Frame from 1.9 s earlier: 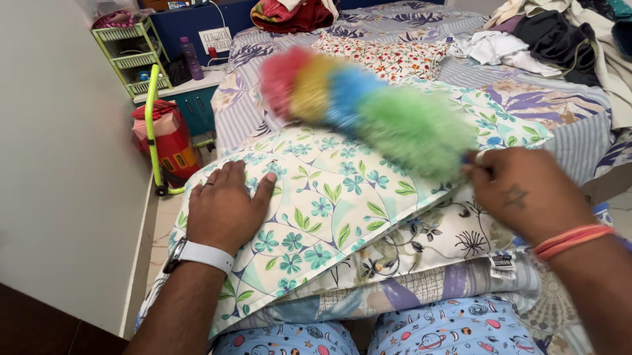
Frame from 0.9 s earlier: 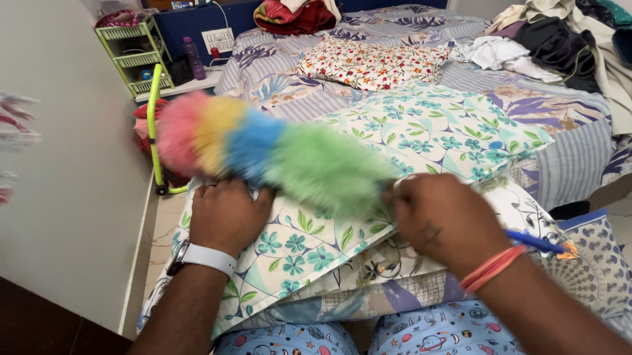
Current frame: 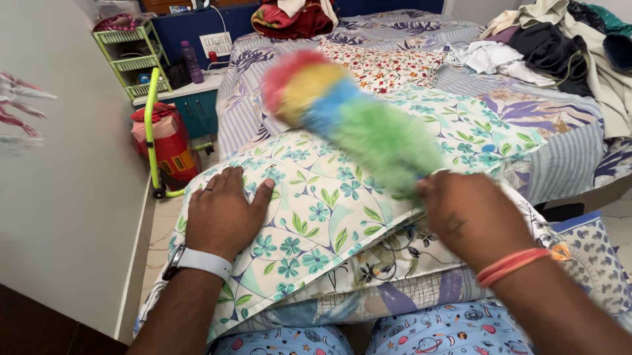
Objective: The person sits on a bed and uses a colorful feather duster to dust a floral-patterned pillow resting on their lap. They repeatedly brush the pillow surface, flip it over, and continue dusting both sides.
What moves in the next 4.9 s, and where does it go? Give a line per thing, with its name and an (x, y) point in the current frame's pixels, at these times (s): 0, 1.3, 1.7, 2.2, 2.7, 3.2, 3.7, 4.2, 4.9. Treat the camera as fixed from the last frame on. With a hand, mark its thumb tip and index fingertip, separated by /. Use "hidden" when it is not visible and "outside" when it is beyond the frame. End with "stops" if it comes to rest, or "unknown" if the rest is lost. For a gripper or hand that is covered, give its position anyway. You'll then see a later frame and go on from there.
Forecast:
multicolored feather duster: (355, 120) (346, 128) (276, 166) (449, 97) (346, 125) (327, 135) (428, 104) (298, 131) (355, 109)
left hand: (267, 184)/(238, 171) (266, 185)/(236, 172) (261, 195)/(239, 198) (265, 185)/(235, 171) (265, 186)/(236, 171) (265, 185)/(236, 171) (265, 186)/(235, 172) (318, 192)/(311, 211) (329, 212)/(331, 216)
right hand: (422, 184)/(434, 203) (420, 190)/(420, 207) (375, 217)/(380, 231) (513, 166)/(520, 182) (416, 191)/(417, 207) (422, 191)/(429, 204) (495, 177)/(486, 202) (364, 207)/(352, 221) (353, 194)/(353, 191)

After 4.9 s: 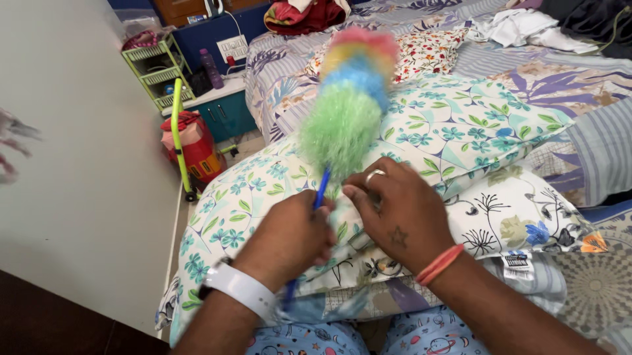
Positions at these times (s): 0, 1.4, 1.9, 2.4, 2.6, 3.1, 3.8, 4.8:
multicolored feather duster: (348, 104) (464, 133) (296, 115) (349, 110) (437, 118) (329, 118) (339, 112) (249, 136)
left hand: (328, 210)/(332, 214) (338, 200)/(308, 229) (227, 192)/(212, 214) (275, 191)/(253, 221) (330, 195)/(302, 227) (250, 193)/(229, 219) (271, 188)/(244, 224) (199, 209)/(180, 238)
right hand: (351, 191)/(353, 187) (405, 188)/(413, 158) (397, 178)/(403, 149) (397, 177)/(405, 148) (402, 182)/(415, 167) (398, 178)/(404, 148) stops

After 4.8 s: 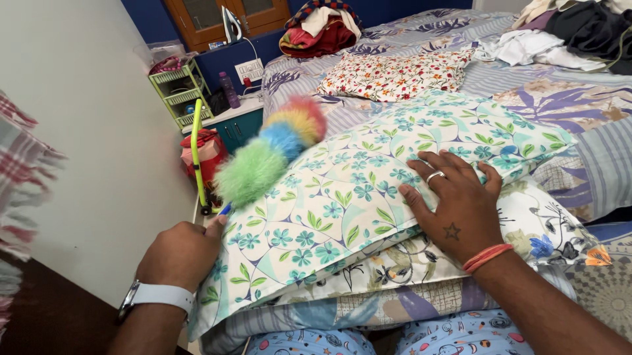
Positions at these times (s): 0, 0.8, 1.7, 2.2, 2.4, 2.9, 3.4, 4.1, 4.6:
multicolored feather duster: (269, 153) (305, 104) outside (247, 5) (316, 64) (464, 144) (312, 127) (460, 142) (298, 136)
white pillow with teal flowers and green leaves: (375, 184) (354, 163) (385, 127) (418, 173) stops
left hand: (222, 219)/(204, 246) (232, 170)/(215, 200) (116, 94)/(121, 131) (192, 120)/(188, 152) (252, 151)/(237, 175) (359, 212)/(343, 236) (267, 201)/(257, 225) (369, 214)/(347, 245) (255, 210)/(248, 235)
right hand: (404, 192)/(410, 165) (402, 161)/(377, 140) outside (382, 165)/(388, 141) (386, 165)/(392, 145) (438, 190)/(446, 160) (457, 167)/(460, 146) (461, 183)/(470, 171) (456, 173)/(465, 152)

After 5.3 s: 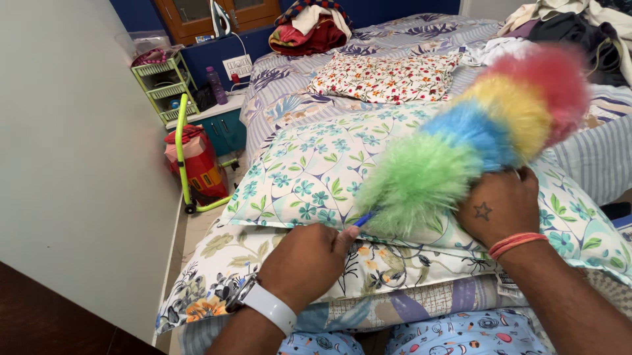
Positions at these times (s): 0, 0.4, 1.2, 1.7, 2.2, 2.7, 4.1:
multicolored feather duster: (449, 153) (315, 130) (430, 145) (284, 133) (374, 130) (412, 141) (395, 142)
left hand: (353, 226)/(329, 260) (255, 209)/(245, 235) (335, 220)/(314, 253) (249, 208)/(241, 233) (316, 216)/(302, 252) (321, 215)/(304, 246) (320, 229)/(302, 262)
right hand: (455, 186)/(466, 174) (449, 175)/(458, 153) (452, 180)/(466, 176) (447, 177)/(457, 157) (449, 177)/(457, 155) (449, 178)/(462, 169) (452, 180)/(458, 158)

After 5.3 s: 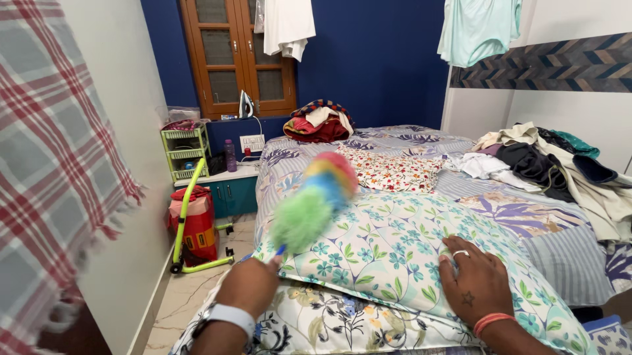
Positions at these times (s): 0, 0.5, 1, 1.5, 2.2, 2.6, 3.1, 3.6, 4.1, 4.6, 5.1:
multicolored feather duster: (314, 202) (410, 203) (428, 219) (323, 202) (414, 221) (297, 206) (407, 216) (372, 209) (339, 201) (436, 229) (320, 203)
left hand: (278, 257)/(263, 283) (356, 261)/(339, 285) (357, 266)/(341, 291) (282, 264)/(268, 288) (339, 273)/(323, 300) (258, 267)/(244, 293) (351, 282)/(335, 314) (305, 268)/(292, 293) (301, 268)/(288, 297) (360, 279)/(343, 307) (278, 263)/(264, 289)
right hand: (445, 260)/(448, 255) (446, 250)/(448, 234) (444, 259)/(449, 248) (442, 260)/(445, 244) (445, 264)/(449, 251) (443, 263)/(445, 244) (445, 264)/(449, 252) (444, 263)/(444, 245) (443, 263)/(445, 245) (446, 269)/(453, 262) (443, 264)/(446, 246)

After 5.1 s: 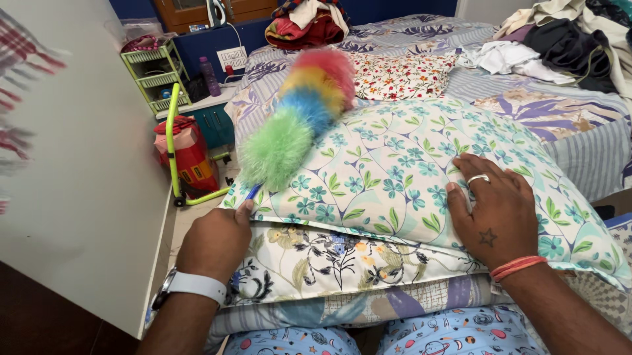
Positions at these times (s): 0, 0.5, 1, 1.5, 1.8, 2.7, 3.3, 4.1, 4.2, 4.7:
multicolored feather duster: (294, 122) (424, 130) (372, 121) (311, 124) (395, 130) (292, 126) (430, 154) (268, 102) (255, 92) (349, 118)
left hand: (249, 203)/(239, 231) (342, 213)/(323, 246) (284, 201)/(272, 230) (266, 208)/(254, 238) (328, 219)/(312, 258) (249, 210)/(239, 240) (332, 228)/(310, 259) (217, 195)/(213, 218) (224, 197)/(220, 222) (275, 204)/(262, 232)
right hand: (452, 187)/(456, 163) (455, 190)/(461, 174) (454, 187)/(457, 162) (452, 188)/(455, 163) (453, 187)/(458, 164) (453, 187)/(457, 164) (457, 192)/(470, 191) (454, 188)/(458, 162) stops

